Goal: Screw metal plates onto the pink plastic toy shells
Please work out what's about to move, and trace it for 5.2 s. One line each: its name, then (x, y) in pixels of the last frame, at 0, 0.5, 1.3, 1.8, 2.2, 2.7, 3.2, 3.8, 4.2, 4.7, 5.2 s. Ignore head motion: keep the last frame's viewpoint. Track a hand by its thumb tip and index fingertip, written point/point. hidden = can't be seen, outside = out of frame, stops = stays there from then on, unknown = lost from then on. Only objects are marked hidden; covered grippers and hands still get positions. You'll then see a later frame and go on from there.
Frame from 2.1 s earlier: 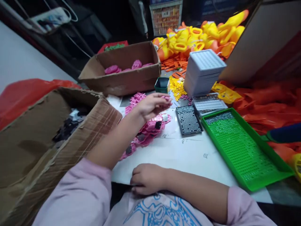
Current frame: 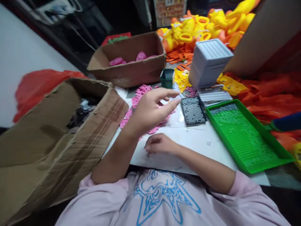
pink toy shell with metal plate: hidden (136, 118) (139, 114) (142, 111) (142, 108) (154, 104) (147, 112) (161, 127) (161, 129) (161, 121) (157, 130)
small magenta pin: hidden (154, 130) (170, 117) (170, 116) (170, 116) (175, 113) (165, 123) (172, 117) (169, 119) (169, 123) hidden
left hand: (177, 102)/(180, 96) (151, 141)/(155, 136) (141, 120)/(136, 117) (141, 116)/(138, 111) (139, 113)/(137, 107) (149, 107)/(149, 103) (144, 109)/(155, 110) (163, 117)/(173, 129) (165, 119)/(172, 133) (163, 123)/(171, 136) unknown
right hand: (145, 148)/(146, 149) (154, 130)/(154, 131) (170, 118)/(170, 115) (171, 116)/(171, 114) (171, 116)/(171, 115) (177, 110)/(178, 111) (165, 121)/(167, 122) (170, 119)/(170, 116) (168, 120)/(168, 119) (168, 124)/(164, 127) (170, 128)/(165, 128)

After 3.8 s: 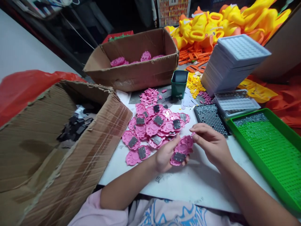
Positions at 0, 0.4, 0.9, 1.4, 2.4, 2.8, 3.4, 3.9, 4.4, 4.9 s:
pink toy shell with metal plate: (182, 151) (182, 152) (186, 144) (181, 158) (160, 168) (157, 164) (174, 149) (182, 148) (177, 150) (177, 150)
small magenta pin: (193, 134) (187, 134) (189, 141) hidden hidden hidden hidden hidden hidden hidden
small pink plastic clip: hidden hidden hidden hidden hidden (158, 98) (194, 133) (185, 134) (183, 135) (185, 137)
left hand: (179, 132)/(193, 148) (180, 133)/(191, 152) (184, 145)/(192, 159) unknown
right hand: (191, 136)/(191, 132) (187, 136)/(185, 134) (189, 143)/(184, 147) (192, 148)/(185, 149) (161, 100)/(158, 102) (154, 100)/(159, 100) (198, 139)/(197, 133) (192, 145)/(183, 137) (191, 145)/(184, 139) (191, 146)/(187, 138)

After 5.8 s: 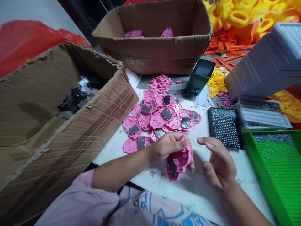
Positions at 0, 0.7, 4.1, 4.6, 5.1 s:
pink toy shell with metal plate: (179, 160) (184, 153) hidden hidden (241, 182)
pink toy shell with metal plate: (162, 117) (162, 117) (166, 115) (168, 115) (177, 131)
left hand: (186, 143)/(189, 152) (191, 137)/(196, 145) (177, 124)/(169, 103) (177, 122)/(170, 101) (192, 151)/(185, 120)
right hand: (202, 164)/(207, 146) (202, 171)/(206, 145) unknown

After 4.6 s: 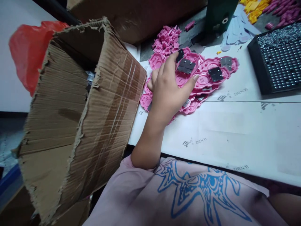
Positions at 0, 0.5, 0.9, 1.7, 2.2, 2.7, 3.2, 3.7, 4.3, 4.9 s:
pink toy shell with metal plate: (184, 70) (206, 76) (195, 83) (209, 73) (210, 78) (214, 81) (228, 101) (191, 99) (196, 95) (220, 85)
small magenta pin: hidden (265, 8) (259, 6) (257, 67) (243, 74) (245, 77) hidden hidden hidden hidden
small pink plastic clip: hidden hidden hidden hidden hidden hidden hidden hidden (179, 35) (259, 52)
left hand: (200, 75)/(183, 48) (240, 95)/(215, 59) (207, 60)/(201, 63) (215, 72)/(195, 62) (216, 75)/(199, 66) (219, 85)/(206, 73) (234, 92)/(228, 77) (199, 101)/(219, 82) (206, 96)/(220, 77) (221, 83)/(222, 61)

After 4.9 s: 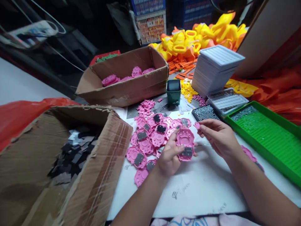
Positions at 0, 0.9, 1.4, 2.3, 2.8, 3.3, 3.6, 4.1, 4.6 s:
pink toy shell with metal plate: (185, 144) (196, 160) (188, 167) (172, 180) (172, 191) (172, 193) (176, 195) (183, 191) (181, 196)
small pink plastic clip: (197, 126) (202, 134) (196, 136) (187, 138) (185, 137) (185, 142) hidden hidden hidden

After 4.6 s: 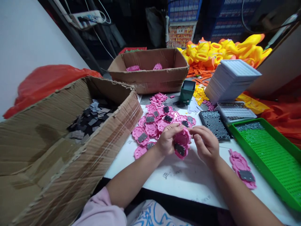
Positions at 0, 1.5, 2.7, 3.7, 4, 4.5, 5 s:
pink toy shell with metal plate: (182, 142) (190, 139) (230, 169) (235, 168) stops
pink toy shell with metal plate: hidden hidden (173, 129) (168, 123) (163, 123) (161, 116) (170, 121)
left hand: (184, 126)/(186, 130) (187, 126)/(184, 130) (189, 142)/(188, 132) (160, 113)/(178, 112) (150, 111)/(174, 113) (151, 108)/(163, 102) (159, 110)/(169, 103)
right hand: (194, 137)/(188, 131) (189, 132)/(189, 129) (220, 171)/(227, 167) (201, 106)/(207, 102) (200, 104)/(206, 102) (188, 118)/(186, 121) (183, 123)/(182, 122)

